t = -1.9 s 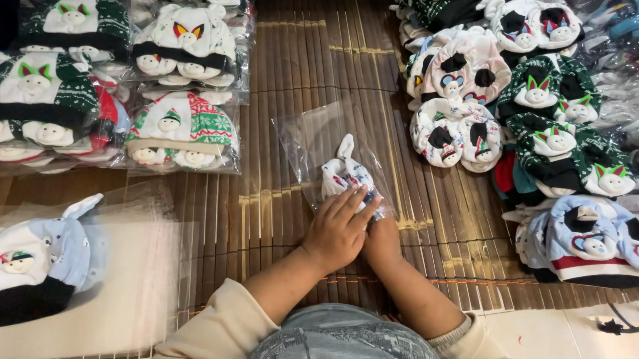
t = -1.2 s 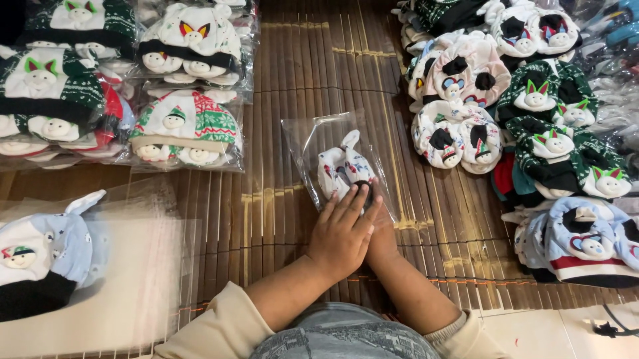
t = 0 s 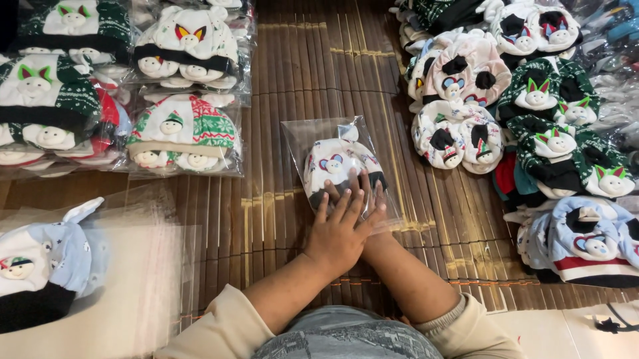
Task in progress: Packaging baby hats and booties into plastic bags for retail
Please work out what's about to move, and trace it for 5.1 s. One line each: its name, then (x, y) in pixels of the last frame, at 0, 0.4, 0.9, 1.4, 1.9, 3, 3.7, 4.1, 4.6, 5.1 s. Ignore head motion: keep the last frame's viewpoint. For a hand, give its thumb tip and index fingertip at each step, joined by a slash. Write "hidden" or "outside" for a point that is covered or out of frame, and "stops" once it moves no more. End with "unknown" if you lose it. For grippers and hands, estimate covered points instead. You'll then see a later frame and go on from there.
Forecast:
white mouse-face baby hat with booties tucked in: (342, 168) (339, 158) (338, 151) (338, 150) (335, 153) (334, 171) (330, 174) (339, 172) (332, 177) (334, 179)
clear plastic bag: (339, 174) (339, 173) (339, 169) (337, 171) (336, 179) (338, 203) stops
left hand: (367, 231)/(383, 206) (370, 227)/(383, 205) (369, 230)/(382, 207) (367, 234)/(380, 210) (294, 191)/(281, 171) (331, 174)/(328, 142) (327, 173)/(325, 142) (328, 168)/(322, 138) (294, 222)/(287, 228) (290, 227)/(288, 224)
right hand: (325, 209)/(322, 186) (320, 203)/(321, 174) (318, 200)/(317, 172) (319, 211)/(309, 189) (409, 187)/(404, 191) (338, 169)/(336, 142) (332, 169)/(333, 142) (355, 162)/(365, 132) (388, 212)/(388, 211) (387, 219)/(387, 217)

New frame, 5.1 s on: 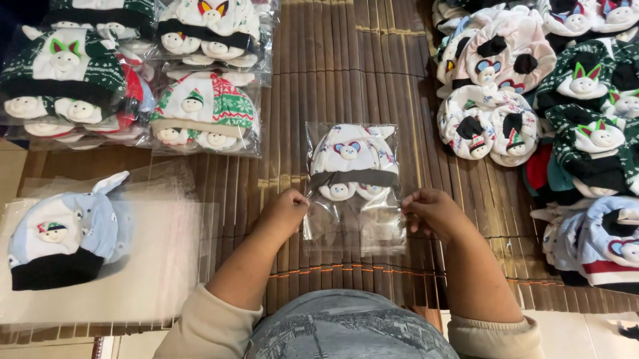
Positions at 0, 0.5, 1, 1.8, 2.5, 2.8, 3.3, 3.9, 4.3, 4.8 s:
clear plastic bag: (354, 185) (356, 175) (361, 166) (359, 161) (358, 167) (365, 166) (364, 164) (361, 165) stops
left hand: (307, 207)/(305, 205) (304, 200)/(307, 197) (304, 187)/(309, 185) (313, 197)/(311, 192) (309, 195)/(306, 194) (349, 164)/(347, 133) (356, 167)/(357, 133) stops
right hand: (406, 205)/(407, 203) (408, 205)/(408, 201) (421, 192)/(420, 188) (413, 199)/(411, 198) (407, 204)/(411, 204) (381, 155)/(387, 134) (364, 160)/(366, 132) (362, 159)/(363, 134) stops

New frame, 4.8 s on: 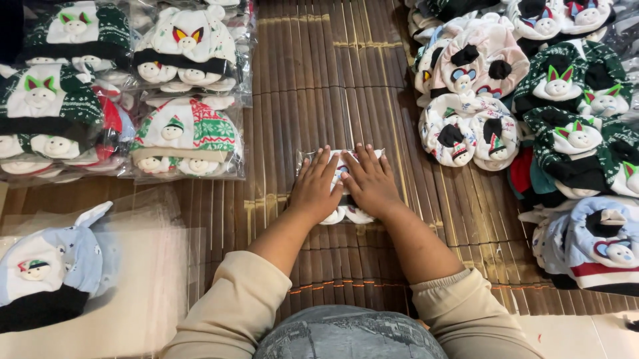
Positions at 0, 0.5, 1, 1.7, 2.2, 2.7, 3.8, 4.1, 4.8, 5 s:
white mouse-face baby hat with booties tucked in: (343, 185) (331, 188) (331, 191) (229, 129) (203, 127) (189, 121) (178, 126) stops
clear plastic bag: (343, 185) (333, 189) (332, 190) (229, 130) (203, 129) (190, 124) (180, 127) stops
left hand: (339, 187)/(336, 155) (291, 168)/(299, 153) (288, 196)/(291, 200) (170, 128)/(170, 123) (190, 142)/(184, 118) (190, 169)/(201, 132) (289, 210)/(296, 185) (301, 209)/(300, 177) (300, 208)/(298, 187) (300, 207)/(299, 188)
right hand: (344, 176)/(345, 155) (333, 226)/(334, 176) (331, 237)/(326, 198) (344, 240)/(345, 206) (343, 241)/(343, 207) (339, 241)/(340, 208) (378, 208)/(379, 181) (452, 175)/(451, 140) (479, 147)/(458, 120) (483, 143)/(462, 119)

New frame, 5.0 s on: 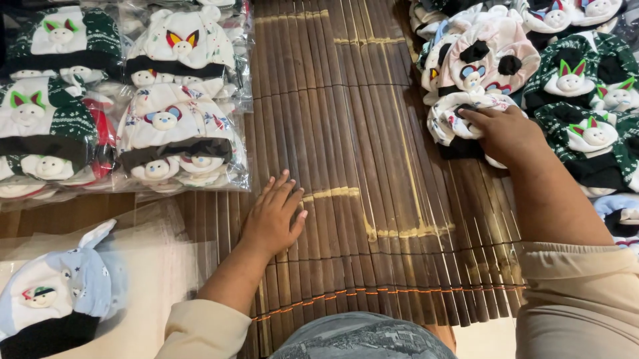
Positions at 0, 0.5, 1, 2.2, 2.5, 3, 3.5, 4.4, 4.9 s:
white snowman baby hat with round ears: (465, 130) (463, 131) (425, 125) (323, 208) (323, 208) (324, 210) (342, 210) (334, 195) (336, 195)
white snowman bootie: (454, 118) (456, 115) (425, 104) (303, 218) (266, 202) (260, 227) stops
white snowman bootie: (501, 130) (502, 141) (473, 129) (400, 216) (404, 217) (404, 217) (404, 217) (404, 217) (403, 211)
left hand: (303, 212)/(301, 191) (302, 210)/(300, 191) (300, 210)/(299, 191) (309, 244)/(317, 218) (261, 225)/(256, 198) (306, 254)/(301, 223) (303, 228)/(309, 207) (323, 220)/(337, 203) (332, 220)/(340, 197)
right hand: (487, 137)/(464, 113) (488, 131)/(473, 105) (446, 122)/(441, 90) (366, 237)/(370, 209) (350, 242)/(351, 211) (359, 232)/(350, 219) (394, 229)/(378, 214) (373, 237)/(364, 198) (412, 230)/(400, 198)

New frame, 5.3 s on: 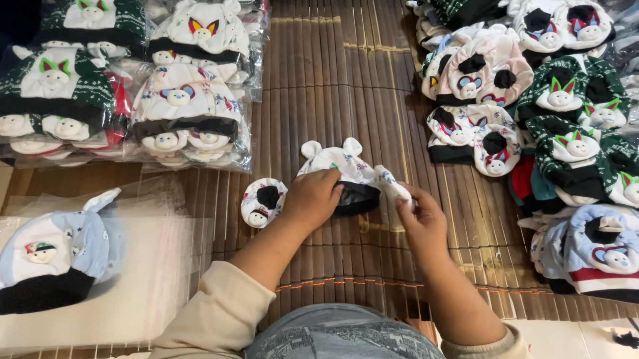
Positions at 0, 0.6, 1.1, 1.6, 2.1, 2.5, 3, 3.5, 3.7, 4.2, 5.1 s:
white snowman bootie: (264, 202) (264, 202) (264, 202) (264, 202) (265, 201) (267, 196) (361, 180) (327, 200) (328, 198) (329, 205) (328, 207)
white snowman bootie: (393, 187) (354, 194) (362, 197) (356, 207) stops
left hand: (340, 186)/(339, 177) (338, 179)/(340, 175) (339, 191)/(347, 185) (324, 201)/(330, 187) (335, 208)/(341, 187) (336, 211)/(338, 192) (330, 205)/(328, 192) (314, 183)/(315, 180) (314, 180)/(314, 175) (317, 194)/(322, 188) (312, 209)/(311, 187)
right hand: (400, 205)/(401, 190) (346, 213)/(335, 199) (356, 211)/(354, 196) (367, 210)/(361, 201) (260, 243)/(253, 207) (275, 214)/(272, 197) (365, 200)/(365, 187) (329, 220)/(319, 207) (329, 218)/(320, 204) (329, 217)/(328, 199) (357, 207)/(349, 194)

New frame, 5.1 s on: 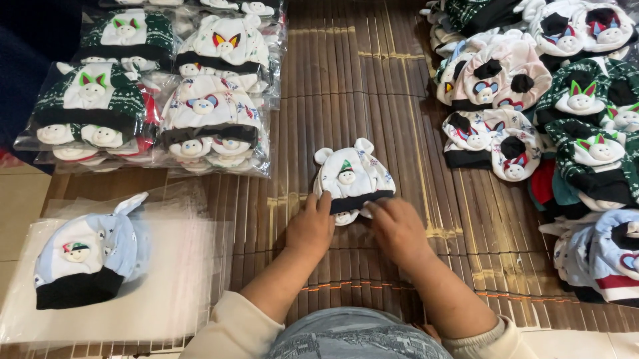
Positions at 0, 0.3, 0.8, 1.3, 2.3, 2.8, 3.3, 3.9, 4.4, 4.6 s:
white snowman baby hat with round ears: (353, 178) (352, 177) (360, 181) (357, 183) (356, 187) (350, 190) (344, 194) (344, 194) (339, 203) (339, 203)
white snowman bootie: (344, 215) (344, 215) (344, 215) (347, 218) (343, 230) stops
white snowman bootie: (371, 209) (372, 227) stops
left hand: (329, 216)/(327, 194) (326, 213)/(321, 192) (329, 205)/(338, 198) (345, 220)/(342, 225) (351, 194)/(351, 165) (347, 200)/(345, 167) (306, 225)/(303, 195) (185, 287)/(164, 256) (178, 277)/(168, 247) (180, 277)/(165, 247)
right hand: (373, 214)/(365, 202) (390, 204)/(388, 192) (396, 217)/(392, 203) (392, 218)/(393, 206) (358, 189)/(356, 168) (349, 197)/(350, 169) (348, 196)/(351, 170) (350, 188)/(351, 167) (237, 275)/(218, 245) (212, 283)/(191, 263)

